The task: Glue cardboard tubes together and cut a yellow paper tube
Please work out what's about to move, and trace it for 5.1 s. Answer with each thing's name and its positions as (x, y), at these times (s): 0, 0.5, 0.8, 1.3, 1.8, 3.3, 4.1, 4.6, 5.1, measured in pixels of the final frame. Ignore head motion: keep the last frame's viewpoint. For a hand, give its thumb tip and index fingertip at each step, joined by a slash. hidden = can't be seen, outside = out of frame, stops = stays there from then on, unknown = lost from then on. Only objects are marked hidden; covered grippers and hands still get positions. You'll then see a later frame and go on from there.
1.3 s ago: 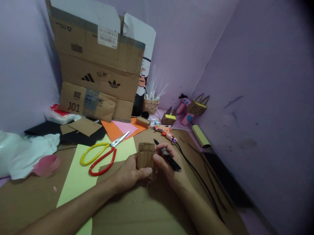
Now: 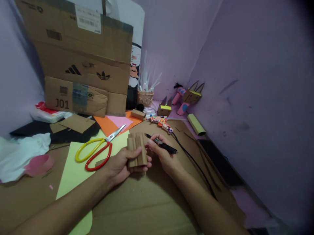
black marker pen: (162, 144) (162, 145) (160, 146) (185, 140) (177, 159) (177, 153) (152, 135) (147, 126) (181, 121)
brown cardboard tube with pen marks: (136, 144) (133, 143) (143, 146) (142, 147) (142, 146) (142, 147) (131, 140) (119, 132) (119, 132)
flattened brown cardboard tube: (138, 153) (135, 152) (142, 156) (142, 156) (142, 157) (141, 157) (133, 152) (124, 144) (124, 144)
left hand: (145, 148)/(147, 150) (144, 148)/(145, 147) (155, 160)/(152, 161) (154, 156)/(151, 159) (153, 157)/(150, 161) (152, 157)/(148, 161) (139, 149)/(138, 143) (130, 139)/(129, 135) (130, 138)/(129, 137)
right hand: (148, 142)/(152, 142) (146, 144)/(152, 140) (149, 142)/(151, 142) (178, 131)/(166, 131) (162, 147)/(157, 154) (162, 141)/(158, 151) (151, 131)/(147, 122) (150, 126)/(145, 117) (181, 121)/(176, 122)

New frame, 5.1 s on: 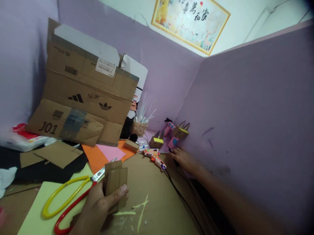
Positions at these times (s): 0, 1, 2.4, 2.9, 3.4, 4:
scissors with red and yellow handles: (86, 186) (86, 186) (109, 192) (114, 196) (118, 199) (118, 203)
brown cardboard tube with pen marks: (114, 172) (138, 181) (152, 181) (158, 180) (151, 187) (150, 190)
flattened brown cardboard tube: (116, 188) (134, 207) (140, 214) stops
left hand: (127, 183)/(122, 178) (142, 214)/(141, 182) (114, 192)/(120, 179) unknown
right hand: (174, 157)/(168, 157) (141, 183)/(137, 180) (150, 177)/(147, 173) (156, 174)/(150, 172) (146, 182)/(145, 186) (145, 187)/(145, 193)

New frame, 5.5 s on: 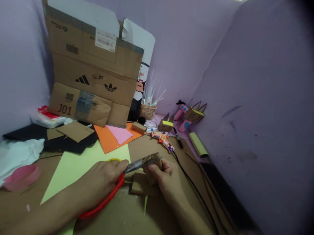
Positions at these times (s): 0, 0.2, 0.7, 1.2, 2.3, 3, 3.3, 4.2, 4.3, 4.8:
scissors with red and yellow handles: (120, 175) (123, 173) (125, 176) (125, 178) (101, 146) (98, 148) stops
brown cardboard tube with pen marks: (153, 168) (152, 168) (150, 170) (150, 171) (148, 164) (144, 168) (143, 171) (134, 177) (137, 173) (134, 164)
left hand: (120, 172)/(127, 175) (121, 174)/(131, 169) (118, 176)/(129, 174) (121, 181)/(130, 179) (115, 150)/(119, 138) (136, 174)/(139, 177) (136, 173)/(137, 178) (136, 171)/(130, 179) (137, 170)/(132, 163) (134, 165)/(133, 159)
right hand: (148, 164)/(149, 168) (145, 167)/(145, 171) (143, 167)/(144, 173) (145, 166)/(149, 171) (146, 166)/(147, 150) (133, 183)/(134, 152) (137, 185)/(135, 154) (141, 169)/(139, 158) (140, 168)/(140, 162) (144, 160)/(142, 156)

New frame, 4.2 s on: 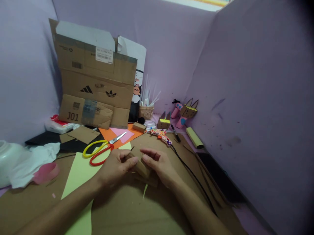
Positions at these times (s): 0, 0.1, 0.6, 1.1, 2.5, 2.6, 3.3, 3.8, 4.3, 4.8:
brown cardboard tube with pen marks: (137, 164) (139, 161) (136, 155) (123, 149) (134, 150) (133, 150) (133, 147) (130, 147) (138, 153) (144, 149)
squared brown cardboard tube: (139, 128) (139, 128) (139, 128) (137, 127) (145, 151) (144, 150) (144, 148) (135, 139) stops
left hand: (139, 159)/(134, 166) (139, 158)/(135, 154) (136, 155)/(135, 152) (124, 150)/(125, 143) (134, 156)/(137, 147) (134, 156)/(136, 146) (135, 145)/(136, 147) (133, 146)/(133, 146) (139, 158)/(138, 148) (138, 158)/(137, 147)
right hand: (142, 157)/(141, 150) (142, 156)/(141, 153) (145, 151)/(143, 149) (141, 132)/(141, 126) (141, 158)/(140, 151) (141, 157)/(139, 149) (140, 148)/(137, 150) (147, 148)/(148, 142) (137, 154)/(139, 147) (142, 154)/(144, 141)

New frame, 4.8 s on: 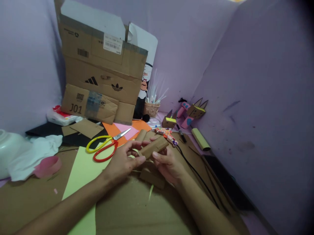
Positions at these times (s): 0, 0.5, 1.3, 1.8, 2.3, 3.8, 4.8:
brown cardboard tube with pen marks: (154, 148) (146, 150) (149, 152) (147, 155) (140, 146) hidden (148, 161)
flattened brown cardboard tube: (153, 178) (153, 178) (153, 178) (153, 178) (153, 178) (152, 158) (151, 168)
left hand: (147, 158)/(145, 145) (135, 157)/(141, 146) (143, 155)/(142, 147) (145, 163)/(148, 149) (133, 153)/(134, 145) (146, 166)/(144, 151) (144, 167)/(144, 174)
right hand: (153, 154)/(153, 140) (152, 150)/(151, 141) (149, 154)/(151, 148) (152, 152)/(151, 146) (154, 171)/(156, 158) (150, 169)/(153, 147) (152, 167)/(151, 166)

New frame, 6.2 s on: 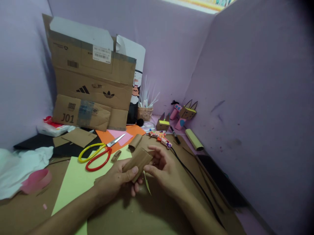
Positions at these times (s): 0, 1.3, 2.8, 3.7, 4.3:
brown cardboard tube with pen marks: (142, 166) (142, 166) (153, 170) (154, 167) (156, 167)
flattened brown cardboard tube: (138, 164) (141, 154) (142, 170) (142, 168) (144, 171)
squared brown cardboard tube: (135, 143) (164, 150) (140, 138) stops
left hand: (141, 167)/(143, 171) (149, 155)/(147, 143) (145, 179)/(148, 167) (144, 179)/(149, 163) (142, 182)/(149, 171)
right hand: (144, 167)/(149, 151) (162, 161)/(162, 147) (148, 178)/(145, 168) (148, 179)/(146, 164) (150, 180)/(149, 166)

